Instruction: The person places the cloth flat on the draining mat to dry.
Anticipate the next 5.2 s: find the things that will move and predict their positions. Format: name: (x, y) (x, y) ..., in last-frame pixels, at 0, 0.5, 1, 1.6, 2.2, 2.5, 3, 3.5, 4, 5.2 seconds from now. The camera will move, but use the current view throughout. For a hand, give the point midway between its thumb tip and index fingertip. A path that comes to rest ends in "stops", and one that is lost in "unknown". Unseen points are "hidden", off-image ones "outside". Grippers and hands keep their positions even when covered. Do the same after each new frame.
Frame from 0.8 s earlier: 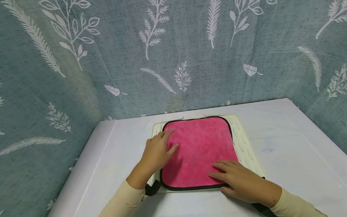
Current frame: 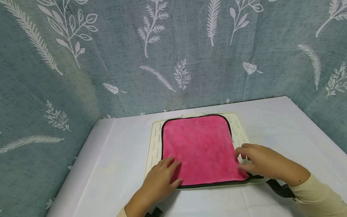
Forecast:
left hand: (177, 170) (177, 171) (177, 171) (178, 171) (178, 171) (178, 171) (178, 171) (182, 175) (176, 185) (177, 169)
right hand: (230, 165) (232, 178) (232, 176) (239, 173) (240, 165) (237, 172) (237, 178) (228, 174) (232, 183) (219, 169)

